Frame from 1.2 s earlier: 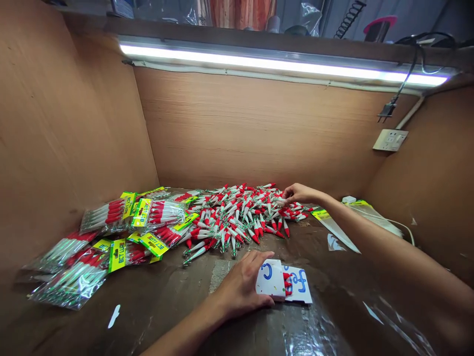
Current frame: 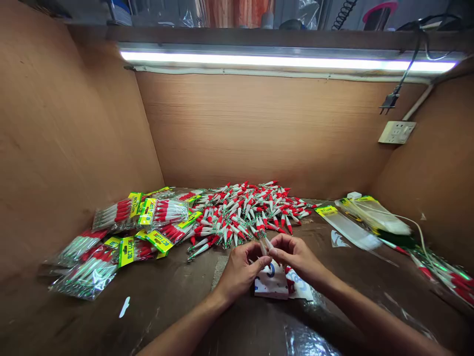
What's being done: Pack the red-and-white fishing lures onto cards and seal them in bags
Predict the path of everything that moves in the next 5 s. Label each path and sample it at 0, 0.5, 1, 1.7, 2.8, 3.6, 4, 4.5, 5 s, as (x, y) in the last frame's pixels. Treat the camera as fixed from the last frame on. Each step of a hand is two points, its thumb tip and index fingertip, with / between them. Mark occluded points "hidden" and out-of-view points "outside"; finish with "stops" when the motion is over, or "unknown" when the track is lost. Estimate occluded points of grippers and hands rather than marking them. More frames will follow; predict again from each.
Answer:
white card sleeve with blue lettering: (281, 283) (281, 283) (281, 283) (281, 283) (281, 283) (288, 276) (290, 251) (288, 252) (288, 256)
red-and-white fishing lure: (270, 244) (273, 249) (276, 251) (273, 270) (278, 269) (298, 237) (318, 217) (299, 236) (293, 243)
red-and-white fishing lure: (263, 248) (265, 251) (267, 254) (267, 268) (270, 269) hidden hidden hidden hidden
left hand: (272, 258)/(273, 257) (272, 260)/(272, 262) (276, 264)/(276, 266) (268, 264)/(277, 257) (274, 264)/(274, 262) (274, 291)/(277, 246) (268, 269)/(266, 229) (268, 269)/(268, 232) (269, 275)/(272, 236)
right hand: (272, 250)/(272, 251) (277, 254)/(274, 255) (278, 258)/(276, 258) (283, 271)/(274, 269) (290, 287)/(273, 277) (297, 244)/(292, 238) (316, 230)/(312, 221) (316, 239)/(309, 237) (308, 244)/(304, 242)

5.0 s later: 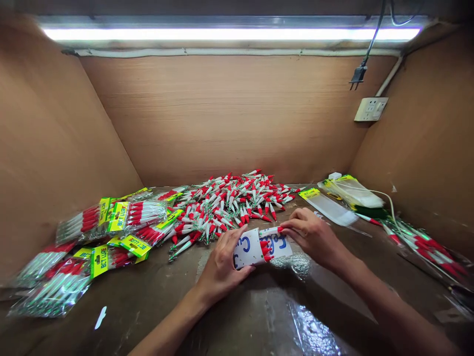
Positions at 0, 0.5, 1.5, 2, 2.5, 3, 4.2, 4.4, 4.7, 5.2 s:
white card sleeve with blue lettering: (261, 246) (270, 265) (265, 259) (268, 271) (270, 273) (268, 277) (283, 280) (294, 273) (307, 269) (285, 276)
red-and-white fishing lure: (270, 231) (273, 255) hidden hidden hidden hidden hidden hidden hidden hidden
red-and-white fishing lure: hidden hidden (285, 240) (273, 257) hidden hidden hidden hidden hidden hidden
clear plastic bag with yellow header: (328, 207) (328, 207) (328, 207) (328, 207) (322, 203) (260, 225) (228, 270) (234, 279) (241, 278) (239, 284)
left hand: (249, 265)/(249, 228) (255, 287)/(261, 240) (251, 280)/(254, 236) (259, 293)/(263, 262) (262, 300)/(264, 263) (203, 219)/(220, 211) (233, 249)/(235, 259) (238, 261)/(244, 262) (244, 265)/(250, 260) (247, 273)/(254, 258)
right hand: (284, 231)/(280, 229) (278, 240)/(273, 242) (295, 240)/(293, 243) (278, 250)/(274, 250) (333, 215)/(333, 217) (279, 251)/(276, 259) (302, 292)/(272, 289) (307, 296)/(295, 289) (315, 292)/(308, 249) (311, 293)/(282, 253)

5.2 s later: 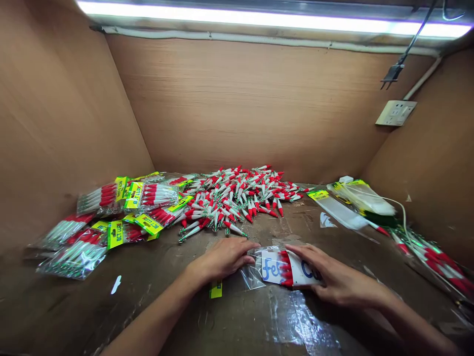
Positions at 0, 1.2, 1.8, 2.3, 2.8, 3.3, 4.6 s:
white card sleeve with blue lettering: (290, 268) (277, 277) (272, 275) (275, 270) (272, 259) (204, 210) (312, 220)
clear plastic bag with yellow header: (246, 270) (240, 271) (246, 271) (244, 266) (234, 264) (207, 239) (264, 291)
left hand: (254, 261)/(261, 248) (266, 259)/(267, 261) (262, 273)/(266, 249) (272, 301)/(273, 251) (282, 292)/(278, 248) (214, 220)/(224, 198) (249, 221)/(268, 220)
right hand: (315, 287)/(289, 247) (300, 298)/(281, 250) (293, 301)/(279, 276) (292, 296)/(281, 263) (264, 266)/(263, 251) (273, 214)/(272, 186) (279, 239)/(268, 225)

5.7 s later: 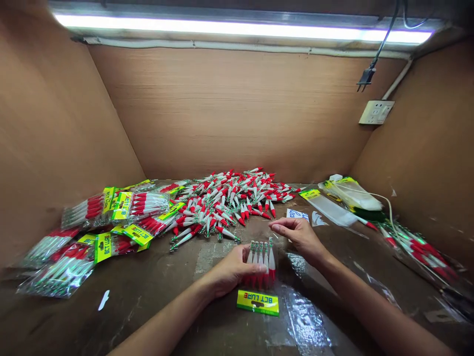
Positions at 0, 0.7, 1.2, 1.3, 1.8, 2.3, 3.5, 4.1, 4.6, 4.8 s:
clear plastic bag with yellow header: (259, 275) (253, 279) (250, 283) (250, 282) (257, 274) (254, 285) (257, 298) (256, 279) (257, 281) (259, 285)
left hand: (266, 265)/(269, 250) (268, 265)/(262, 263) (268, 272)/(263, 273) (268, 269)/(263, 271) (260, 249)/(264, 249) (253, 242)/(255, 248) (253, 249)/(259, 255) (246, 234)/(249, 228) (251, 236)/(254, 230) (254, 239)/(257, 233)
right hand: (272, 227)/(268, 227) (272, 239)/(273, 244) (271, 247)/(269, 249) (271, 247)/(268, 248) (270, 238)/(270, 237) (263, 245)/(260, 237) (261, 240)/(259, 248) unknown

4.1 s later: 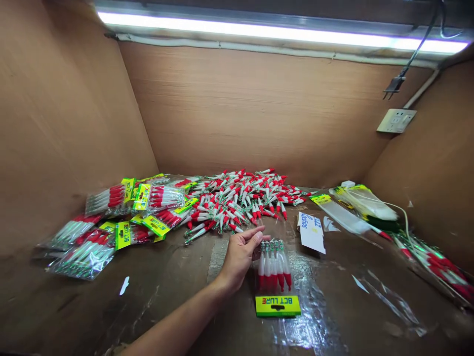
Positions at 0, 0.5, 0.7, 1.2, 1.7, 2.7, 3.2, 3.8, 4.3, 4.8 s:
white card sleeve with blue lettering: (311, 232) (311, 232) (311, 232) (311, 232) (311, 232) (311, 232) (311, 232) (317, 231) (290, 277) (289, 298)
clear plastic bag with yellow header: (275, 277) (275, 278) (274, 282) (274, 294) (275, 296) (275, 296) (269, 297) (215, 224) (111, 200) (111, 200)
left hand: (265, 233)/(265, 227) (271, 234)/(271, 229) (274, 237)/(273, 232) (277, 249)/(275, 256) (271, 256)/(274, 257) (273, 291)/(282, 265) (271, 304)/(282, 268) (232, 213)/(224, 208) (293, 308)/(282, 245) (288, 325)/(286, 277)

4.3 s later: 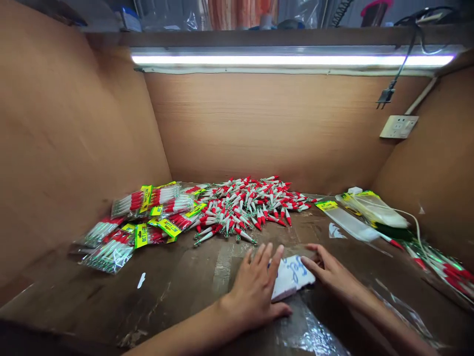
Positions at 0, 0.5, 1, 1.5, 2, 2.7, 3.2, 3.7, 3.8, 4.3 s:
white card sleeve with blue lettering: (290, 277) (291, 296) (284, 270) (282, 254) (275, 263) (280, 273) (278, 263) (276, 261) (274, 262) (278, 268)
red-and-white fishing lure: hidden (239, 219) (280, 217) (289, 252) (286, 274) (284, 273) (282, 272) (283, 275) stops
red-and-white fishing lure: hidden hidden hidden hidden hidden (240, 212) (287, 217) (285, 258) (285, 268) (282, 272)
left hand: (294, 306)/(283, 246) (288, 322)/(288, 277) (279, 298)/(281, 252) (271, 273)/(274, 234) (274, 284)/(279, 242) (278, 295)/(277, 255) (274, 287)/(273, 240) (275, 281)/(274, 236) (275, 283)/(274, 237) (276, 291)/(276, 247)
right hand: (306, 253)/(305, 246) (245, 233)/(238, 227) (280, 217)/(278, 210) (298, 252)/(292, 251) (289, 262)/(285, 267) (240, 210)/(244, 209) (291, 221)/(291, 223) (289, 266)/(287, 271) (288, 265)/(284, 270) (232, 227)/(234, 224)

